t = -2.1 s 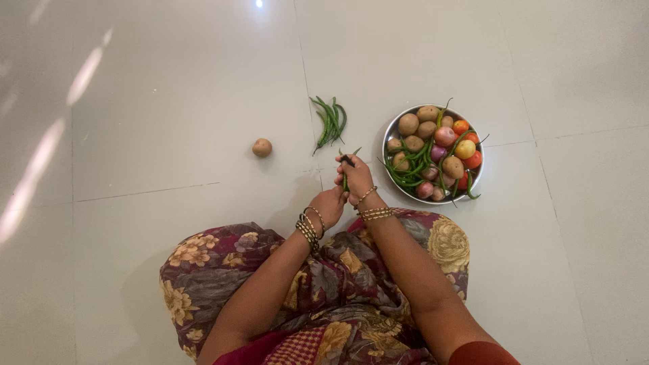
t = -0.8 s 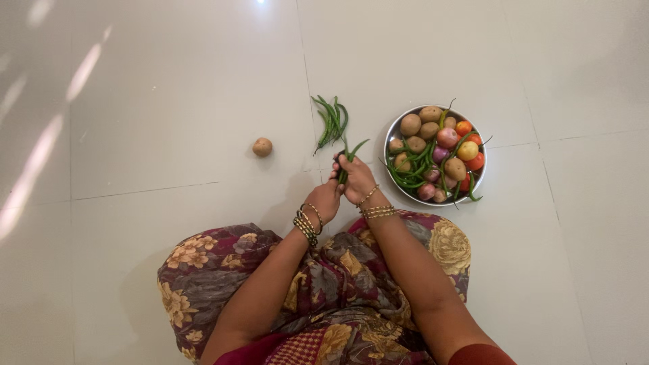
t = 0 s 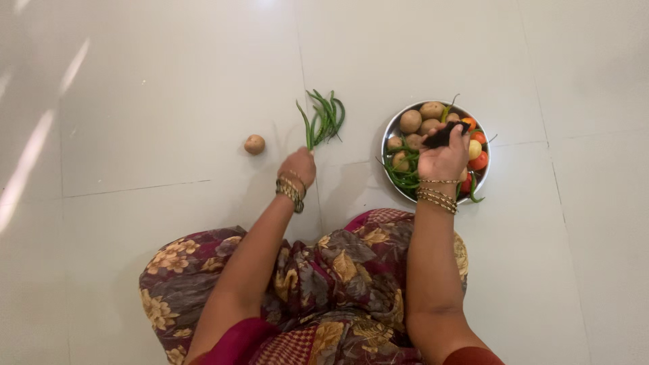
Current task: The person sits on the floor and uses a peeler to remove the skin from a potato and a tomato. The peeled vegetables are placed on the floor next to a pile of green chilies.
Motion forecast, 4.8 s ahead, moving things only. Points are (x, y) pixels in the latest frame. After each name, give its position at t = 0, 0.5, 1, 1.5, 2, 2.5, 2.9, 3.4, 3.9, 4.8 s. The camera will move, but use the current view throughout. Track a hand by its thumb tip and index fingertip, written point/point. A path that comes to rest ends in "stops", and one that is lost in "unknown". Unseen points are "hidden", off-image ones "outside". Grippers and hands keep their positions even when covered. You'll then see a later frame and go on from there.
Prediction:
small black cloth: (444, 135) (480, 140) (452, 139) (454, 141) (457, 143) (417, 164) (353, 189) (338, 190) (338, 188) (339, 175)
small bunch of green chilies: (309, 132) (318, 115) (318, 117) hidden hidden hidden hidden hidden hidden hidden
small bunch of green chilies: hidden hidden hidden hidden hidden (399, 152) (344, 178) (329, 173) stops
left hand: (312, 150)/(306, 158) (315, 138)/(309, 134) (318, 174)/(310, 169) (318, 267)/(323, 259) (330, 256)/(326, 258) (329, 206)/(327, 206) (330, 198)/(331, 193) (326, 193)/(331, 190) (327, 195)/(332, 199) (335, 201)/(333, 207)
right hand: (461, 127)/(456, 125) (498, 132)/(495, 132) (443, 138)/(449, 128) (403, 158)/(400, 144) (446, 135)/(448, 134) (424, 142)/(423, 139) (345, 174)/(341, 171) (331, 178)/(328, 178) stops

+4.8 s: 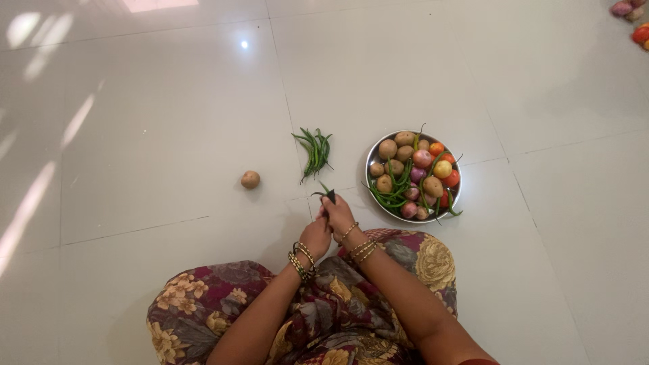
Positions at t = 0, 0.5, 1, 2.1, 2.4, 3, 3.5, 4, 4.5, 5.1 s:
small black cloth: (331, 197) (355, 185) (326, 194) (326, 191) (350, 177) (318, 199) (341, 181) (332, 187) (324, 192) (338, 189)
small bunch of green chilies: (323, 195) (333, 204) (321, 192) (323, 202) (342, 211) (313, 193) (338, 207) (311, 191) (323, 205) (316, 192)
left hand: (329, 222)/(328, 228) (333, 224)/(334, 233) (323, 212)/(327, 224) (324, 216)/(324, 228) (336, 229)/(333, 240) (316, 210)/(319, 223) (333, 225)/(328, 235) (313, 211)/(319, 220) (327, 218)/(326, 231) (319, 210)/(321, 222)
right hand: (324, 199)/(321, 200) (358, 174)/(353, 177) (316, 193)/(315, 198) (322, 193)/(316, 191) (347, 172)/(346, 168) (309, 199)/(308, 204) (337, 177)/(333, 180) (311, 202)/(304, 206) (322, 194)/(316, 194) (346, 172)/(335, 181)

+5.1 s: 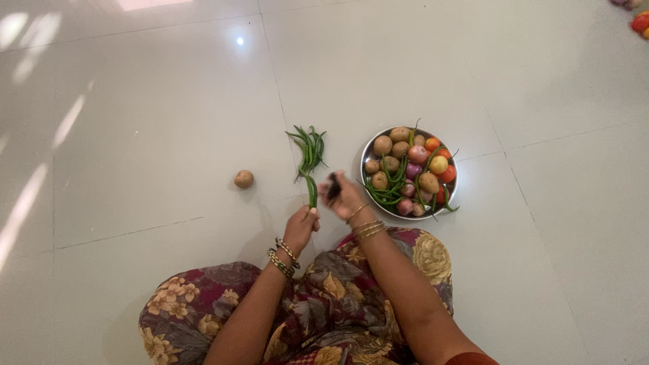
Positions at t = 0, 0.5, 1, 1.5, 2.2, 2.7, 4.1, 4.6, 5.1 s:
small black cloth: (334, 188) (322, 188) (345, 182) (309, 201) (344, 178) (309, 191) (473, 152) (512, 105) hidden
small bunch of green chilies: (311, 191) (318, 197) (323, 201) (305, 191) (334, 202) (311, 188) (322, 156) (329, 158) hidden
left hand: (314, 208)/(317, 221) (318, 215)/(317, 229) (321, 221)/(319, 233) (312, 213)/(314, 225) (329, 222)/(326, 233) (313, 209)/(316, 219) (313, 182)/(309, 185) (310, 284)/(320, 272) (318, 276)/(322, 271)
right hand: (341, 170)/(330, 179) (314, 189)/(313, 194) (351, 171)/(341, 174) (303, 202)/(298, 204) (343, 172)/(339, 172) (307, 192)/(306, 197) (492, 138)/(483, 132) (537, 73)/(501, 93) (451, 122)/(452, 136)

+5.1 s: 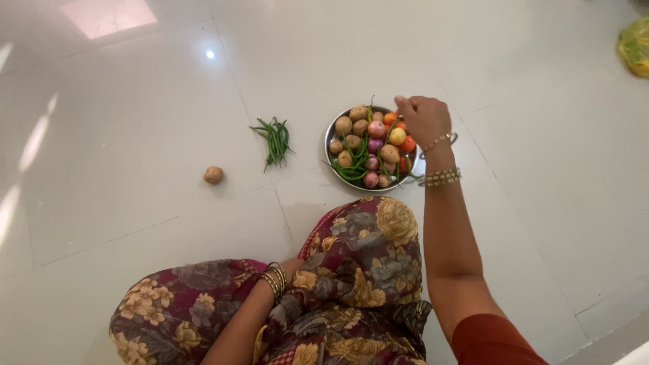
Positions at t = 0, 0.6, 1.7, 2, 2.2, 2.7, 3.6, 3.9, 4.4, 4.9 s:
small black cloth: hidden hidden hidden (296, 219) (298, 212) (305, 190) (289, 210) (283, 211) (287, 206) (291, 201)
yellow-orange tomato: (396, 136) (398, 145) (290, 227) (289, 222) (287, 218) (295, 235) (278, 208) (278, 208) (271, 199) (284, 207)
left hand: (301, 274)/(305, 269) (301, 244)/(287, 216) (291, 255)/(279, 256) (291, 242)/(279, 216) (295, 227)/(287, 203) (289, 225)/(291, 226) (274, 203)/(280, 200) (275, 202)/(284, 201) (252, 195)/(271, 191) (280, 203)/(285, 199)
right hand: (398, 105)/(403, 119) (399, 149)/(400, 137) (288, 238)/(290, 217) (285, 231)/(293, 217) (286, 217)/(293, 226) (303, 172)/(298, 185) (288, 200)/(287, 193) (282, 199)/(282, 194) (268, 209)/(264, 203) (288, 190)/(284, 189)

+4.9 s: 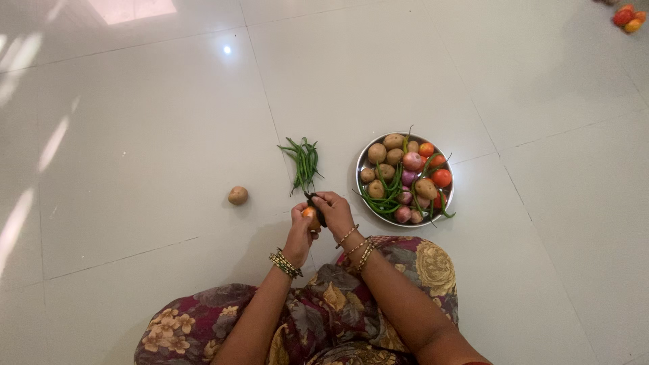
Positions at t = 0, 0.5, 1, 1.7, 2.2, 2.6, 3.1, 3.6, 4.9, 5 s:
small black cloth: (317, 210) (308, 215) (309, 215) (312, 206) (312, 205) (313, 205) (313, 205) (298, 219) (295, 209) (296, 208)
yellow-orange tomato: (309, 216) (298, 210) (294, 211) (301, 211) (291, 204) (296, 205) (307, 216) (288, 204) (294, 202) (297, 205)
left hand: (307, 212)/(311, 207) (292, 206)/(300, 204) (285, 206)/(292, 201) (292, 204)/(298, 201) (283, 203)/(288, 196) (281, 200)/(301, 200) (306, 210)/(305, 207) (280, 201)/(285, 197) (278, 203)/(297, 199) (280, 203)/(300, 200)
right hand: (315, 199)/(311, 197) (311, 204)/(309, 201) (318, 211)/(310, 206) (316, 205)/(307, 199) (294, 225)/(291, 221) (297, 215)/(294, 209) (313, 197)/(309, 194) (309, 216)/(303, 209) (297, 222)/(296, 220) (298, 220)/(295, 216)

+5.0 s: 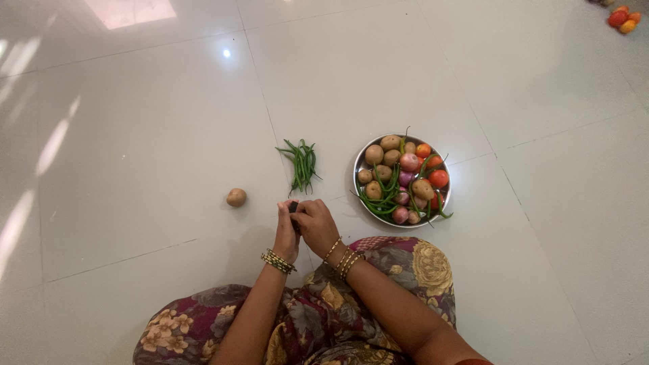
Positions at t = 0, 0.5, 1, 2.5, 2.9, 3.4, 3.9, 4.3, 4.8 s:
small black cloth: (294, 209) (306, 205) (307, 208) (294, 198) (309, 200) (325, 202) (315, 207) (312, 205) (311, 213)
yellow-orange tomato: (295, 207) (306, 222) (299, 211) (288, 205) (293, 207) (307, 221) (304, 225) hidden hidden
left hand: (278, 204)/(298, 202) (298, 209)/(308, 209) (289, 205)/(293, 207) (278, 204)/(286, 196) (287, 207)/(292, 199) (301, 206)/(305, 209) (298, 213)/(309, 212) (316, 213)/(312, 219) (310, 211)/(309, 209)
right hand: (296, 221)/(293, 218) (305, 203)/(303, 199) (309, 200)/(307, 200) (294, 223)/(290, 219) (299, 216)/(294, 211) (327, 188)/(325, 187) (320, 191)/(313, 183) (333, 181)/(327, 178) (343, 183)/(352, 160)

